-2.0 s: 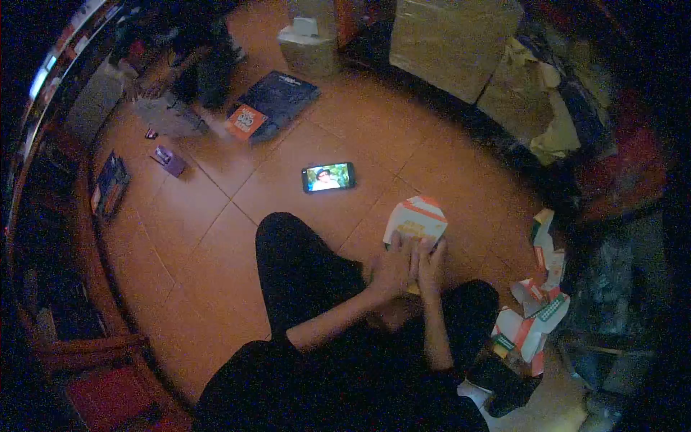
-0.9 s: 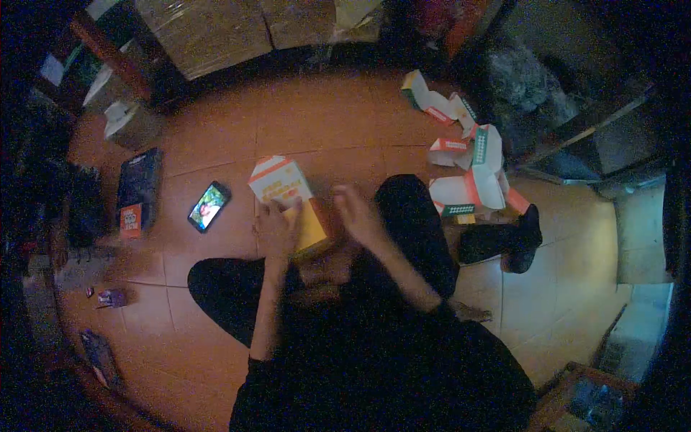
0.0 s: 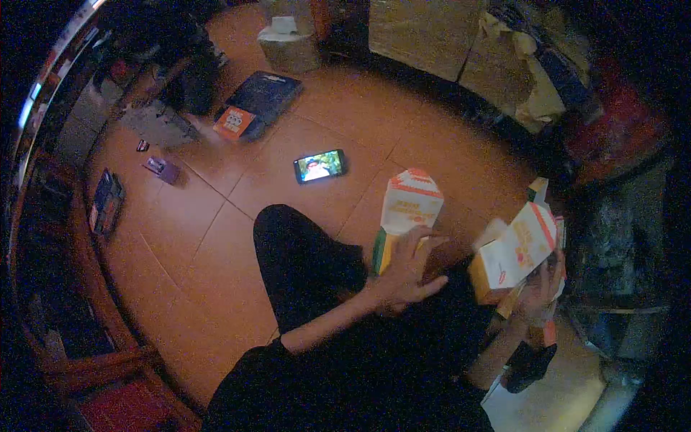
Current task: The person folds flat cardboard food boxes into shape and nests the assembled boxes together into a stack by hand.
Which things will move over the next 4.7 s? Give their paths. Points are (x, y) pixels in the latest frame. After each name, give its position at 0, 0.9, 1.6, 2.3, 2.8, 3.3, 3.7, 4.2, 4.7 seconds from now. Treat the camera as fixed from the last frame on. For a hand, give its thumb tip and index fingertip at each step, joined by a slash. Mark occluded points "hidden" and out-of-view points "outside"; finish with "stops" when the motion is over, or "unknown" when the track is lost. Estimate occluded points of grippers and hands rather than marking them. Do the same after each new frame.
stack of nested food boxes: (408, 218) (402, 186) (402, 186) (406, 219) (389, 227) (389, 227) (389, 227) (414, 210) (424, 223)
white and yellow food box: (514, 254) (415, 236) (410, 225) (400, 234) (378, 234) (378, 234) (378, 234) hidden hidden
white and yellow food box: hidden (461, 189) (457, 214) (461, 197) (486, 329) (464, 278) (414, 254) (403, 222) (398, 233)
left hand: (441, 281)/(439, 236) (409, 249)/(392, 223) (401, 217)/(383, 208) (408, 238)/(402, 218) (457, 345)/(492, 297) (443, 314)/(434, 262) (400, 249)/(388, 224) (391, 215)/(398, 213) (384, 222)/(377, 214)
right hand: (543, 262)/(553, 245) (439, 252)/(455, 224) (436, 221)/(444, 214) (459, 221)/(470, 219) (491, 337)/(498, 309) (474, 299)/(483, 270) (422, 248)/(432, 235) (412, 222)/(421, 213) (416, 231)/(427, 224)

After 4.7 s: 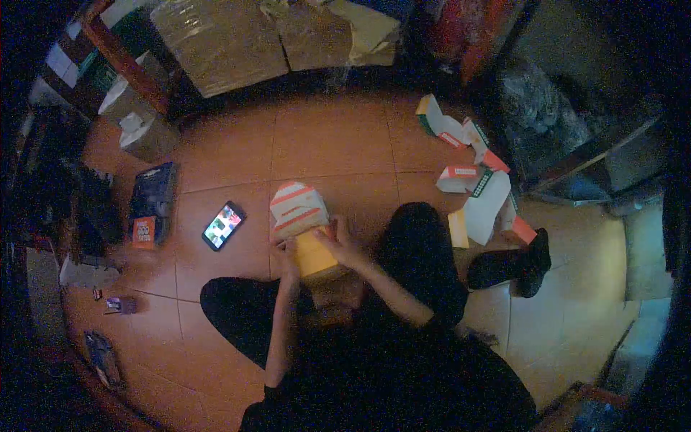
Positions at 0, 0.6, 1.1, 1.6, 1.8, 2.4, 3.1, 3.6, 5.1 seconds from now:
stack of nested food boxes: (304, 229) (303, 235) (297, 235) (297, 241) (280, 239) (301, 229) (314, 233) (294, 237) (216, 273)
white and yellow food box: (487, 203) (490, 191) (508, 184) (341, 237) (300, 274) (300, 239) (316, 241) (303, 246) (293, 260)
white and yellow food box: (460, 228) (460, 228) (460, 228) (460, 228) (460, 228) (460, 228) (460, 228) (476, 230) (340, 228)
left hand: (294, 240)/(287, 236) (291, 245)/(283, 240) (287, 237)/(287, 233) (299, 243)/(295, 234) (294, 251)/(291, 242) (305, 248)/(287, 232) (305, 239)/(300, 234) (318, 246)/(302, 229) (360, 307)/(324, 255)
right hand: (317, 234)/(328, 219) (480, 192)/(488, 192) (515, 200)/(518, 192) (390, 217)/(390, 198) (337, 256)/(337, 226) (326, 210)/(329, 207) (321, 213)/(338, 201) (442, 213)/(469, 201) (372, 297)/(381, 218)

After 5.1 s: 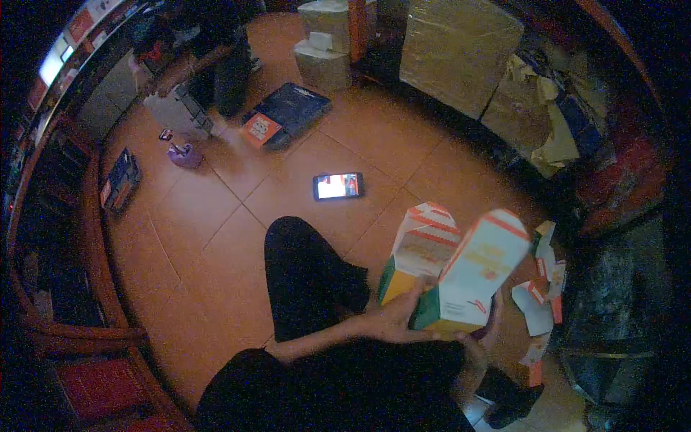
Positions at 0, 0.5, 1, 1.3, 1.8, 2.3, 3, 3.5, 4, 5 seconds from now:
stack of nested food boxes: (417, 254) (417, 254) (422, 249) (423, 249) (431, 244) (434, 233) (432, 243) (435, 243) (431, 246) (431, 246)
white and yellow food box: (471, 275) (421, 289) (418, 266) (416, 264) (423, 261) (422, 252) (423, 258) (427, 256) (423, 268) (423, 268)
white and yellow food box: (532, 308) (532, 308) (532, 308) (532, 308) (532, 308) (537, 303) (538, 304) (540, 311) (524, 258) (473, 323)
left hand: (433, 338)/(438, 283) (410, 287)/(406, 258) (407, 249)/(399, 241) (409, 249)/(398, 240) (427, 268)/(413, 229) (445, 286)/(440, 256) (441, 285)/(437, 255) (441, 287)/(436, 248) (474, 316)/(475, 276) (431, 366)/(468, 294)
right hand: (457, 337)/(493, 289) (436, 289)/(450, 273) (438, 256)/(440, 251) (430, 252)/(442, 250) (450, 260)/(461, 256) (519, 281)/(531, 281) (518, 281)/(531, 278) (525, 288)/(538, 284) (514, 319)/(527, 315) (505, 311)/(523, 285)

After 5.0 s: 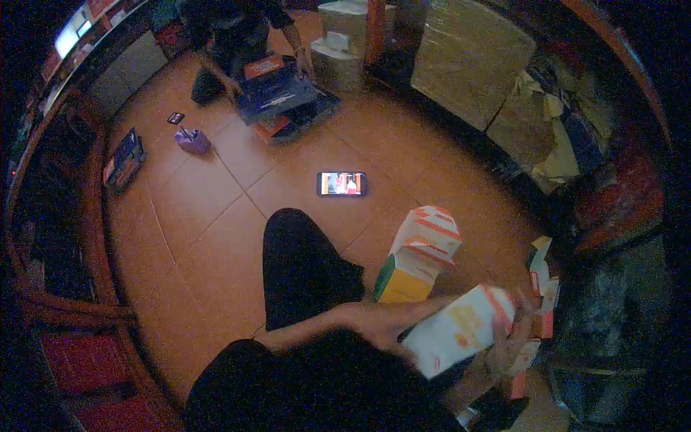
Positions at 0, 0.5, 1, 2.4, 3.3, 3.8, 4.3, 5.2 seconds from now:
stack of nested food boxes: (418, 257) (418, 257) (427, 237) (456, 256) (437, 221) (428, 244) (424, 250) (430, 246)
white and yellow food box: (459, 330) (423, 301) (418, 267) (484, 275) hidden hidden hidden hidden
white and yellow food box: (523, 367) (523, 367) (523, 367) (536, 362) (435, 273) (421, 264) (426, 257) (437, 252)
white and yellow food box: (548, 306) (548, 306) (548, 306) (548, 306) (548, 306) (548, 306) (548, 306) (517, 298)
left hand: (412, 368)/(457, 301) (415, 309)/(419, 270) (409, 260)/(404, 244) (440, 291)/(446, 257) (396, 245)/(410, 245) (413, 258)/(403, 240) (413, 256)/(401, 232) (416, 263)/(414, 255)
right hand: (493, 322)/(514, 298) (430, 308)/(451, 281) (431, 267)/(442, 260) (524, 349)/(530, 357) (450, 268)/(462, 253) (438, 257)/(451, 250) (489, 272)/(502, 261) (537, 323)/(541, 314)

